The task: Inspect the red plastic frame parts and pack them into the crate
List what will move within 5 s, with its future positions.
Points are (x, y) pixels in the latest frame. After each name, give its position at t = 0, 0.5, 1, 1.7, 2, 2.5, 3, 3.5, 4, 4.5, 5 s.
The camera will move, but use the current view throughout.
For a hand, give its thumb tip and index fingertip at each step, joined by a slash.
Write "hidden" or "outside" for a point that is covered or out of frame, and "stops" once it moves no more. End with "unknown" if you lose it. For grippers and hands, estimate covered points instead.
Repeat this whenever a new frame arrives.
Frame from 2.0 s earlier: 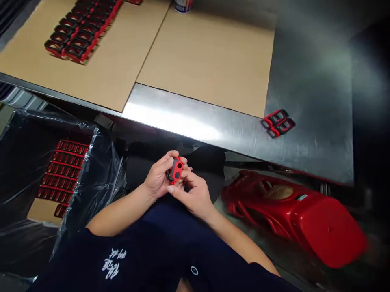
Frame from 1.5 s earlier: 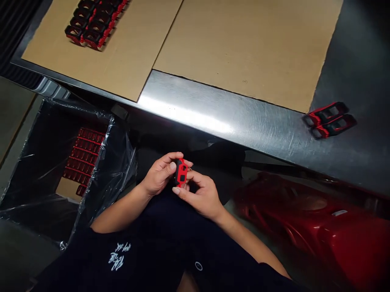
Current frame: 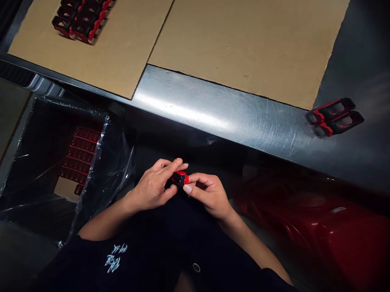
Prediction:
red and black plastic frame: (180, 179) (180, 175) (179, 180) (180, 180) (181, 180) (184, 183) (184, 183) (171, 183) (175, 194) (176, 197) (176, 200)
left hand: (176, 185)/(185, 156) (185, 194)/(179, 155) (182, 193)/(181, 163) (183, 195)/(179, 162) (182, 189)/(171, 167) (184, 195)/(166, 167) (185, 198)/(171, 157) (179, 207)/(166, 163) (183, 206)/(175, 180) (183, 210)/(178, 182) (183, 211)/(179, 184)
right hand: (183, 185)/(182, 186) (180, 188)/(177, 188) (178, 190)/(174, 191) (188, 183)/(184, 178) (179, 190)/(182, 175) (187, 184)/(185, 175) (187, 178)/(183, 177) (184, 181)/(180, 176) (178, 188)/(174, 196) (180, 191)/(177, 204) (180, 192)/(178, 206)

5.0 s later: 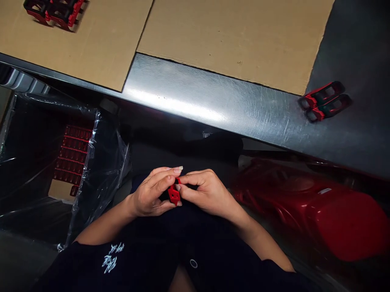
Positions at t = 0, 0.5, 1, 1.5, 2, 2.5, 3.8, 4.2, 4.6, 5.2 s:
red and black plastic frame: (174, 193) (175, 193) (177, 193) (177, 194) (176, 194) (177, 195) (169, 182) (173, 184) (169, 183) (159, 175)
left hand: (182, 204)/(177, 177) (182, 205)/(177, 175) (183, 207)/(178, 175) (182, 208)/(178, 174) (182, 209)/(178, 175) (183, 210)/(179, 176) (176, 206)/(169, 163) (181, 207)/(174, 165) (178, 207)/(170, 164) (174, 200)/(166, 160)
right hand: (178, 186)/(177, 199) (178, 186)/(178, 199) (180, 187)/(176, 197) (180, 188)/(174, 195) (181, 188)/(174, 197) (182, 189)/(177, 198) (182, 179)/(176, 159) (180, 181)/(170, 176) (178, 190)/(167, 181) (170, 195)/(167, 177)

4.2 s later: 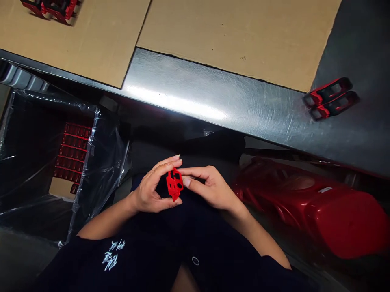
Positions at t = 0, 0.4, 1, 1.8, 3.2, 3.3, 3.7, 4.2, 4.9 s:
red and black plastic frame: (174, 183) (171, 182) (169, 175) (171, 172) (60, 194) (62, 192) (58, 193) (62, 192) (68, 188)
red and black plastic frame: (328, 92) (328, 92) (328, 92) (328, 92) (328, 92) (328, 92) (328, 92) (328, 92) (206, 148)
red and black plastic frame: (335, 105) (335, 105) (335, 105) (335, 105) (335, 105) (335, 105) (335, 105) (335, 105) (208, 151)
left hand: (182, 206)/(175, 164) (178, 206)/(171, 162) (175, 199)/(166, 158) (176, 196)/(164, 157) (71, 188)/(67, 189) (72, 187)/(69, 189) (63, 183)/(59, 185) unknown
right hand: (181, 180)/(171, 175) (179, 188)/(167, 179) (170, 194)/(167, 176) (178, 180)/(172, 175) unknown

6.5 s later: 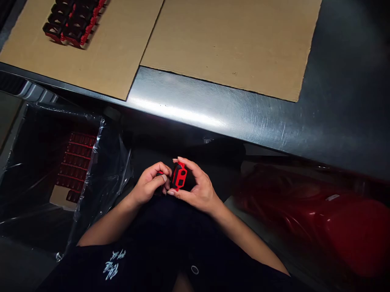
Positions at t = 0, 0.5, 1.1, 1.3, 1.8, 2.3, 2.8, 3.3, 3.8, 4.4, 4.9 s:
red and black plastic frame: (161, 178) (161, 180) (162, 180) (161, 179) (157, 174) (157, 173) (156, 172) (160, 177) (165, 188) (165, 189) (168, 190)
red and black plastic frame: (179, 176) (176, 175) (177, 175) (177, 176) (175, 172) (173, 169) (172, 168) (172, 170) (179, 185) (179, 183) (181, 186)
left hand: (169, 176)/(168, 176) (175, 185)/(173, 165) (171, 185)/(177, 166) (168, 182)/(177, 166) (173, 178)/(172, 160) (171, 176)/(170, 157) (167, 176)/(167, 153) (179, 188)/(168, 152) (178, 194)/(180, 166) (176, 192)/(182, 167) (180, 196)/(186, 167)
right hand: (169, 191)/(176, 159) (171, 193)/(174, 160) (189, 174)/(181, 181) (180, 181)/(180, 185) (182, 175)/(180, 183) (174, 180)/(179, 179) (174, 180)/(176, 180) (173, 183)/(171, 183) (189, 161)/(193, 159) (177, 190)/(181, 187) (187, 183)/(182, 184)

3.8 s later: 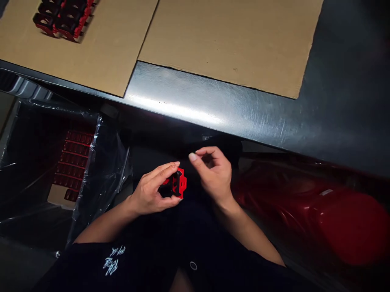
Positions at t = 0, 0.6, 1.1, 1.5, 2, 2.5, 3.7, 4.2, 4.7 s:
red and black plastic frame: (179, 183) (179, 181) (181, 184) (200, 226) (183, 182) (179, 178) (179, 181) (178, 177) (176, 176)
left hand: (178, 192)/(180, 164) (176, 191)/(183, 165) (180, 194)/(187, 166) (196, 239)/(199, 186) (186, 199)/(184, 161) (180, 188)/(172, 160) (187, 209)/(162, 154) (180, 194)/(167, 153) (176, 187)/(176, 157)
right hand: (189, 159)/(193, 157) (177, 188)/(181, 185) (187, 181)/(183, 182) (198, 242)/(195, 227) (183, 192)/(179, 183) (179, 187)/(178, 174) (184, 178)/(176, 177) (185, 176)/(177, 172) (180, 179)/(174, 168)

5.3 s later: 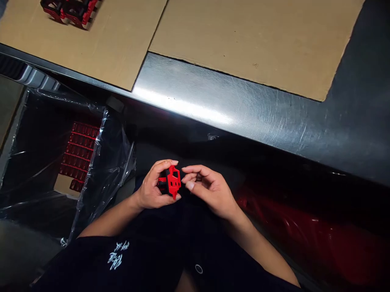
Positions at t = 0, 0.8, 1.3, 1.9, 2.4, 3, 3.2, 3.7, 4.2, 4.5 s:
red and black plastic frame: (174, 181) (174, 181) (177, 183) (179, 179) (180, 178) (179, 176) (179, 176) (181, 172) stops
left hand: (181, 198)/(171, 162) (183, 200)/(171, 164) (185, 197)/(175, 166) (187, 201)/(178, 162) (186, 198)/(178, 161) (184, 193)/(176, 159) (184, 192)/(176, 159) (183, 189)/(176, 157) (180, 189)/(174, 157) (179, 187)/(174, 158)
right hand: (184, 182)/(180, 173) (180, 182)/(175, 178) (180, 184)/(176, 179) (186, 184)/(180, 180) (187, 183)/(181, 178) (185, 179)/(180, 176) (186, 181)/(180, 176) (187, 177)/(185, 171) stops

